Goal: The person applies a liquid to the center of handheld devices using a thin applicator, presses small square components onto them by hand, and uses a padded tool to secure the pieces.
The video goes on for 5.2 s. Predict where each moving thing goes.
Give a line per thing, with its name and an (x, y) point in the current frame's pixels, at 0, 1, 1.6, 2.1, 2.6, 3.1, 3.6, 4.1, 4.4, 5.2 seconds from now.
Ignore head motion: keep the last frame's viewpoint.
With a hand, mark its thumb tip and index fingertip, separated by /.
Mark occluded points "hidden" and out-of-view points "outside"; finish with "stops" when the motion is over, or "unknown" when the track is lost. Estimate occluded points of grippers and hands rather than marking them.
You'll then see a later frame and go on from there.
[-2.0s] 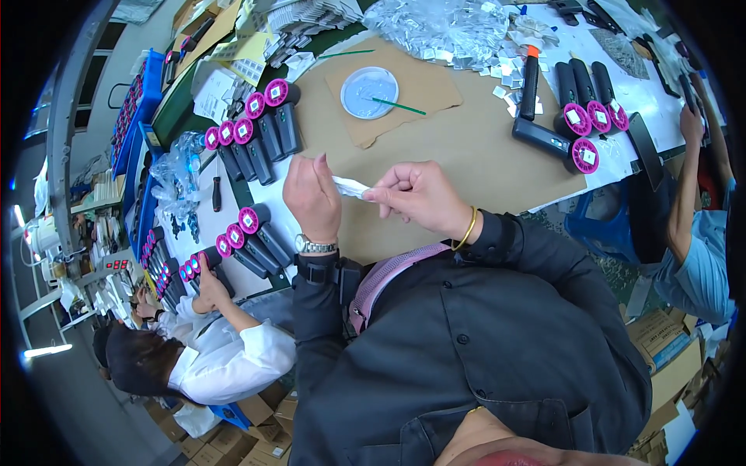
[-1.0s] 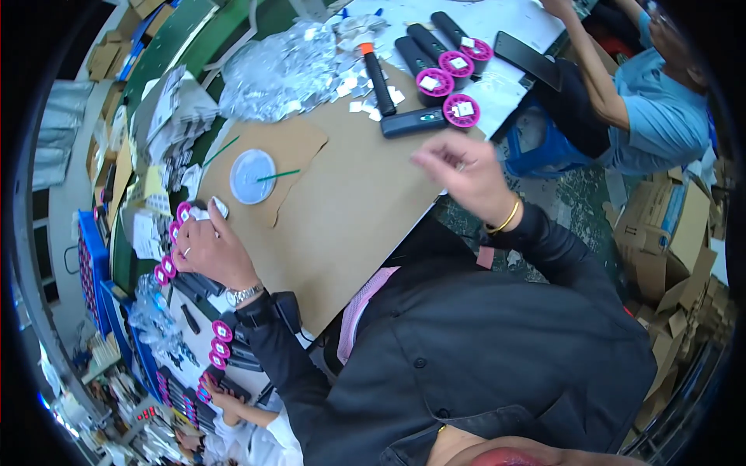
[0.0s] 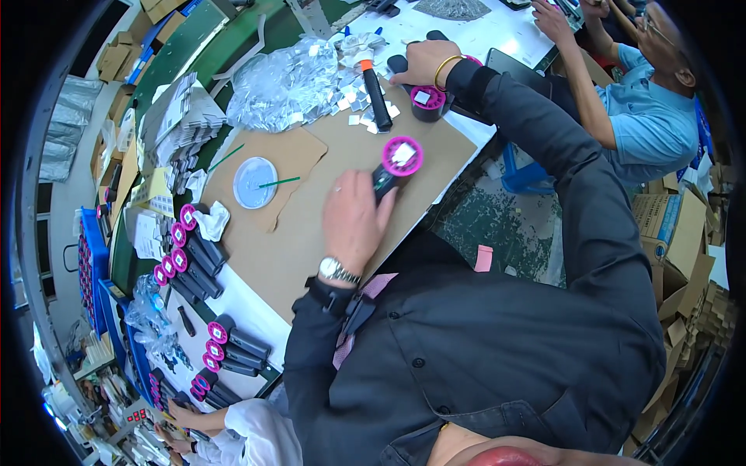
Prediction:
black handheld fan with pink head: (388, 175) (290, 269) (284, 285) (286, 287) (278, 282) (262, 316) stops
black handheld fan with pink head: (420, 92) (341, 218) (301, 267) (304, 265) (296, 266) (275, 289) stops
black handheld fan with pink head: (438, 40) (375, 219) (326, 239) (276, 252) stops
black handheld fan with pink head: (469, 63) (469, 63) (469, 63) (454, 54) (386, 172) (347, 233) (314, 249) stops
thin green applicator stick: (279, 182) (279, 182) (279, 182) (279, 182) (279, 182) (279, 182) (279, 182) (279, 182) (284, 178) (279, 164)
small white square plate: hidden hidden hidden hidden hidden (341, 198) (304, 227) (302, 232) (300, 230) (295, 225)
small white square plate: hidden hidden (321, 223) (276, 249) stops
small white square plate: hidden hidden (288, 250) (289, 247) (287, 248) (257, 280) stops
left hand: (394, 196)/(374, 184) (306, 270)/(289, 281) (299, 286)/(283, 292) (302, 286)/(275, 284) (366, 291)/(338, 255) (368, 286)/(335, 252) (342, 295)/(306, 268) (307, 266)/(284, 245) (318, 240)/(304, 214) (316, 243)/(302, 226)
right hand: (393, 81)/(415, 64) (388, 221)/(361, 211) (348, 275)/(332, 274) (441, 53)/(454, 39) (391, 184)/(371, 180) (372, 245)/(353, 248) (344, 259)/(328, 261) (307, 176)/(296, 162) (306, 182)/(299, 167) (288, 156)/(293, 150)

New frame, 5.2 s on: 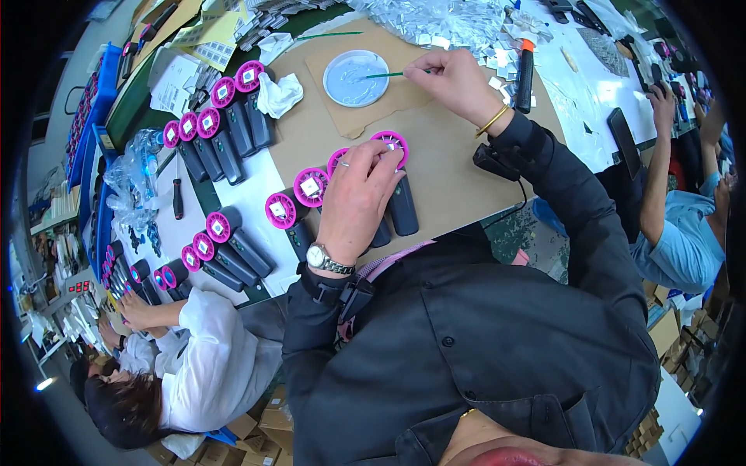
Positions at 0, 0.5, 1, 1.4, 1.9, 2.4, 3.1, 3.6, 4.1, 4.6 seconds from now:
thin green applicator stick: (390, 75) (378, 81) (385, 56) (391, 52) (393, 48) (391, 49) (430, 112) (416, 164) (417, 166) (427, 157)
small white square plate: (392, 147) (386, 146) (389, 154) (390, 161) stops
left hand: (400, 177)/(400, 153) (383, 174)/(390, 152) (388, 185)/(400, 160) (386, 191)/(396, 164) (385, 188)/(393, 167) unknown
right hand: (407, 72)/(411, 70) (395, 76)/(397, 78) (415, 59)/(407, 62) (425, 56)/(416, 60) (430, 51)/(422, 56) (429, 50)/(420, 55) (482, 112)/(470, 115) (461, 179)/(447, 171) (467, 183)/(448, 174) (470, 173)/(460, 165)

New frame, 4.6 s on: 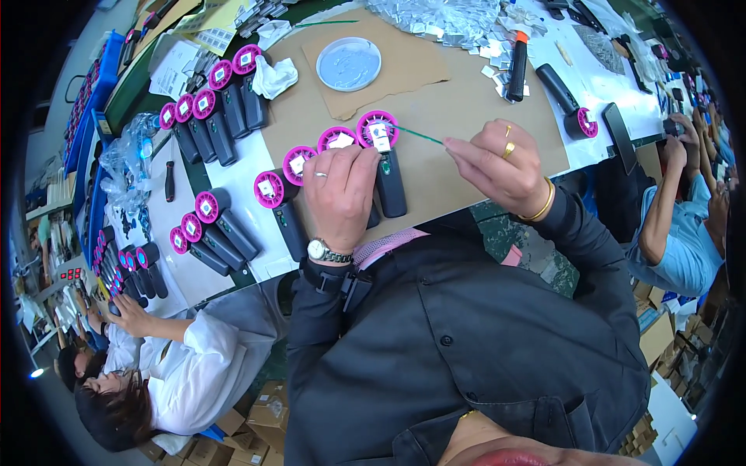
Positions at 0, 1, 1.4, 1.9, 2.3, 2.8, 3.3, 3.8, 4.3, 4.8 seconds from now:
thin green applicator stick: (417, 134) (405, 100) (393, 67) (380, 66) (392, 52) (415, 71) (421, 146) (417, 160) (423, 116) (391, 64)
left hand: (373, 161)/(373, 148) (389, 148)/(368, 147) (379, 151)/(379, 135) (377, 172)/(384, 153) (376, 172)/(383, 152) (374, 173)/(381, 153) (368, 170)/(376, 153) (372, 161)/(360, 157) (370, 162)/(351, 149) (352, 152)/(341, 132)
right hand: (461, 154)/(451, 143) (443, 114)/(437, 101) (417, 69)/(422, 67) (405, 62)/(401, 64) (422, 55)/(416, 54) (459, 78)/(445, 78) (460, 156)/(452, 145) (460, 166)/(449, 164) (467, 122)/(456, 121) (424, 65)/(421, 63)

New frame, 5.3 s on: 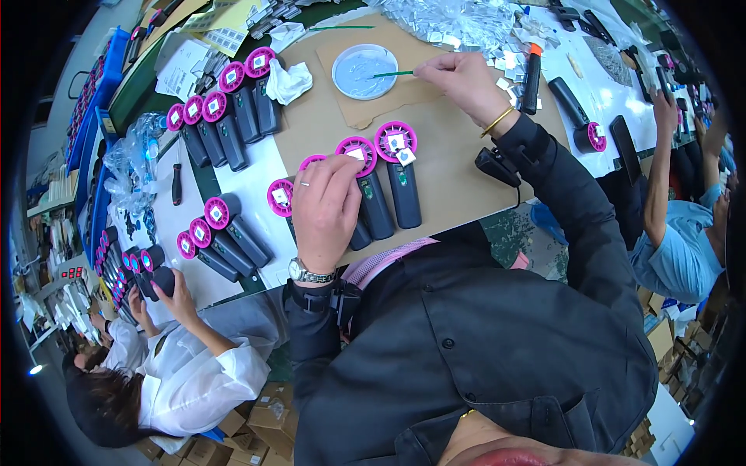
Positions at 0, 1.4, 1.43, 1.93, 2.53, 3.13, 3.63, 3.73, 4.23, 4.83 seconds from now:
thin green applicator stick: (394, 73) (405, 53) (404, 60) (394, 152) (383, 170) (391, 182) (414, 110) (416, 88) (400, 67) (387, 72)
small white square plate: (357, 156) (360, 170) (360, 172) (358, 172) (358, 174) (359, 172) (366, 172) stops
small white square plate: (314, 174) (314, 174) (314, 174) (314, 174) (314, 174) (314, 174) (314, 174) (314, 174) (323, 193) (323, 182)
left hand: (353, 179)/(355, 162) (353, 195)/(360, 174) (354, 195)/(360, 175) (356, 196)/(360, 176) (356, 196)/(363, 178) (356, 184)/(344, 183) (339, 185)/(316, 179) (325, 182)/(305, 171) (328, 196)/(320, 186) (325, 193)/(321, 185)
right hand: (417, 72)/(418, 72) (453, 54)/(441, 63) (454, 61)/(441, 71) (431, 158)/(425, 145) (431, 184)/(411, 177) (441, 189)/(422, 188) (453, 122)/(447, 116) (453, 99)/(448, 95) (423, 67)/(427, 67) (413, 67)/(416, 71)

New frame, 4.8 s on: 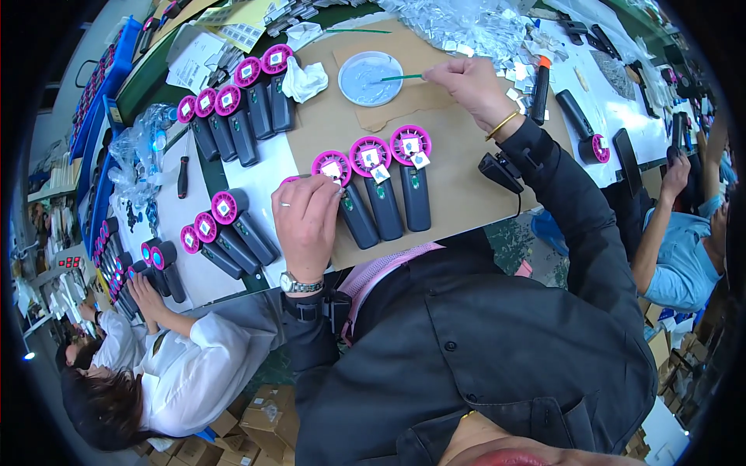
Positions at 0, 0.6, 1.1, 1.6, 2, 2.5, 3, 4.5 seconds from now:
thin green applicator stick: (401, 77) (423, 78) (406, 81) (421, 74) (421, 57) (359, 176) (356, 175) (409, 98)
left hand: (336, 193)/(332, 184) (336, 192)/(333, 183) (337, 191)/(334, 183) (338, 189)/(337, 180) (336, 196)/(335, 183) (337, 194)/(336, 186) (338, 194)/(336, 186) (308, 196)/(282, 186)
right hand: (427, 74)/(428, 78) (446, 74)/(451, 76) (429, 75)/(430, 81) (448, 70)/(446, 77) (460, 61)/(453, 68) (410, 190)/(387, 179) (405, 193)/(383, 185) (443, 109)/(441, 101)

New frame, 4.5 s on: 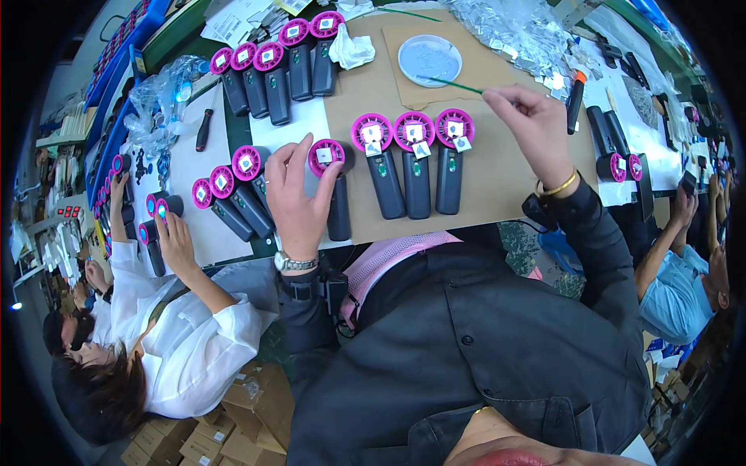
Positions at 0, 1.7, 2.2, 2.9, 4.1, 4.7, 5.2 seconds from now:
thin green applicator stick: (453, 84) (471, 66) (470, 57) (471, 53) (476, 32) (463, 65) (452, 69)
left hand: (337, 163)/(313, 148) (335, 177)/(335, 164) unknown
right hand: (485, 100)/(484, 93) (499, 71)/(495, 76) (503, 61)/(497, 67) (505, 60)/(499, 67) (521, 46)/(503, 45) (487, 68)/(485, 70) (480, 68)/(476, 74)

